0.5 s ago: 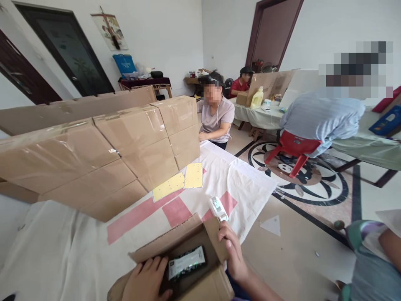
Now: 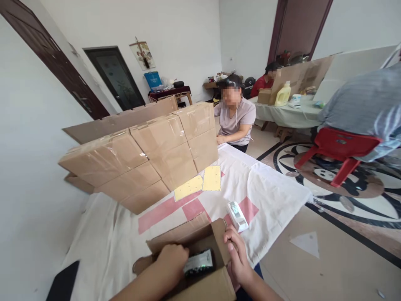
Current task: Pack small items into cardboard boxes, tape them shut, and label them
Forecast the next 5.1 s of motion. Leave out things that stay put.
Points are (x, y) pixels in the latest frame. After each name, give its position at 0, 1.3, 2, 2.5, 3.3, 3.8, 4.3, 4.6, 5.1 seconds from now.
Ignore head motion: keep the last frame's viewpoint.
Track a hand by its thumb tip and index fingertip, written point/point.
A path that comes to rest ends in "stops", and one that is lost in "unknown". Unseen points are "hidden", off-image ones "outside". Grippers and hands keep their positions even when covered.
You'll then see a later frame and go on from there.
small cardboard box (packed with tube): (188, 263) (184, 259) (180, 267) (178, 258) (180, 254) (179, 258) stops
white tube: hidden (197, 256) (181, 260) hidden hidden hidden hidden hidden hidden
right hand: (230, 243)/(225, 247) (224, 237)/(221, 237) (216, 247)/(204, 250) (212, 257)/(210, 234) (236, 222)/(235, 217) (241, 215)/(242, 222) (239, 215)/(244, 222) (239, 214)/(244, 222) (245, 219)/(246, 228)

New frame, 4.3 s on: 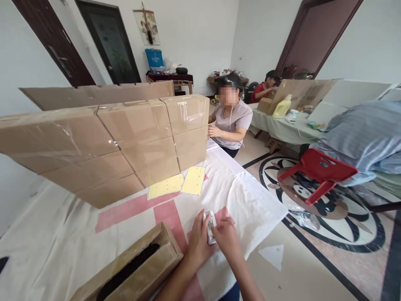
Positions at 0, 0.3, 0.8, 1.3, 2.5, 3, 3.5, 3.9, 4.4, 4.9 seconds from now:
right hand: (214, 226)/(217, 234) (214, 225)/(217, 234) (218, 230)/(218, 241) (221, 237)/(218, 247) (216, 235)/(217, 248) (216, 235)/(220, 250) (217, 236)/(219, 247) (216, 239)/(221, 251) (217, 240)/(219, 248) unknown

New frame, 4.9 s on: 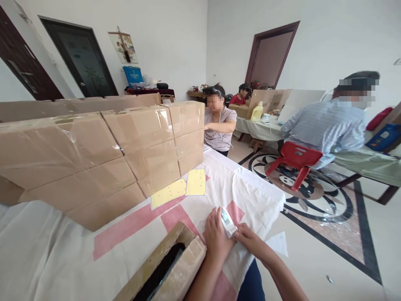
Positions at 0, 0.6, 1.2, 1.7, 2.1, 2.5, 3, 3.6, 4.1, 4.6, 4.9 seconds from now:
small cardboard box (packed with tube): (164, 269) (164, 269) (164, 269) (165, 282) (165, 282) (164, 285) stops
piece of clear tape: hidden (239, 232) (236, 272) (155, 279) (172, 266) (179, 251) (179, 249) (183, 242) (179, 248) (182, 241) (181, 241)
left hand: (233, 230)/(220, 208) (232, 231)/(223, 211) (229, 276)/(239, 282) (151, 278)/(150, 280) (172, 259)/(171, 265) (181, 246)/(181, 249) (180, 244)/(179, 246) (184, 247)/(185, 249) (177, 242)/(179, 244) (185, 248)/(181, 244) (183, 245)/(179, 240)

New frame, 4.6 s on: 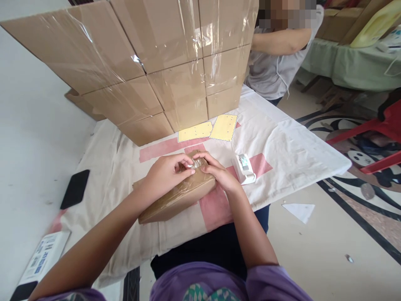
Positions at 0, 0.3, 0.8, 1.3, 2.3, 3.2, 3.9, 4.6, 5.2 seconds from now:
small cardboard box (packed with tube): (178, 191) (178, 190) (175, 195) (175, 192) (174, 191) (175, 192) (172, 204) (202, 181) (273, 105)
left hand: (195, 171)/(193, 168) (194, 169)/(192, 165) (194, 165)/(190, 157) (195, 164)/(190, 162) (193, 162)/(191, 162) (191, 162)/(189, 163) (170, 195)/(180, 176) (158, 174)/(169, 155) (193, 169)/(196, 162)
right hand: (203, 169)/(193, 159) (203, 169)/(194, 159) (203, 170)/(194, 159) (204, 171)/(193, 159) (204, 171)/(193, 159) (205, 173)/(193, 158) (202, 239)/(214, 180) (230, 212)/(259, 163) (266, 121)/(301, 110)

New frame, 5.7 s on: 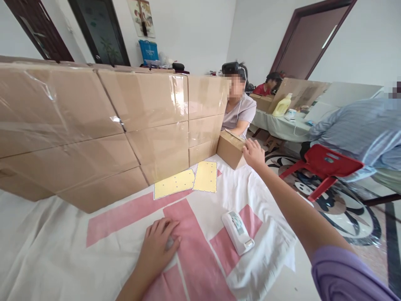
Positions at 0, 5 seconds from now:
left hand: (176, 237)/(180, 225) outside/(100, 261)
right hand: (246, 147)/(247, 142) (222, 242)/(218, 204)

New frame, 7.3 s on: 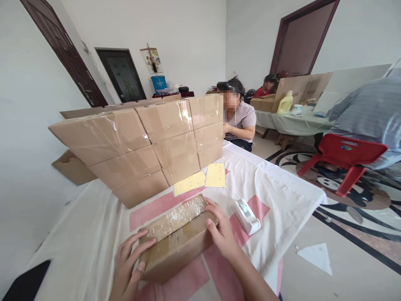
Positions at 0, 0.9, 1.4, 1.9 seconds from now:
right hand: (207, 217)/(202, 209) (263, 215)/(255, 215) (255, 217)/(250, 215) (255, 216)/(253, 221)

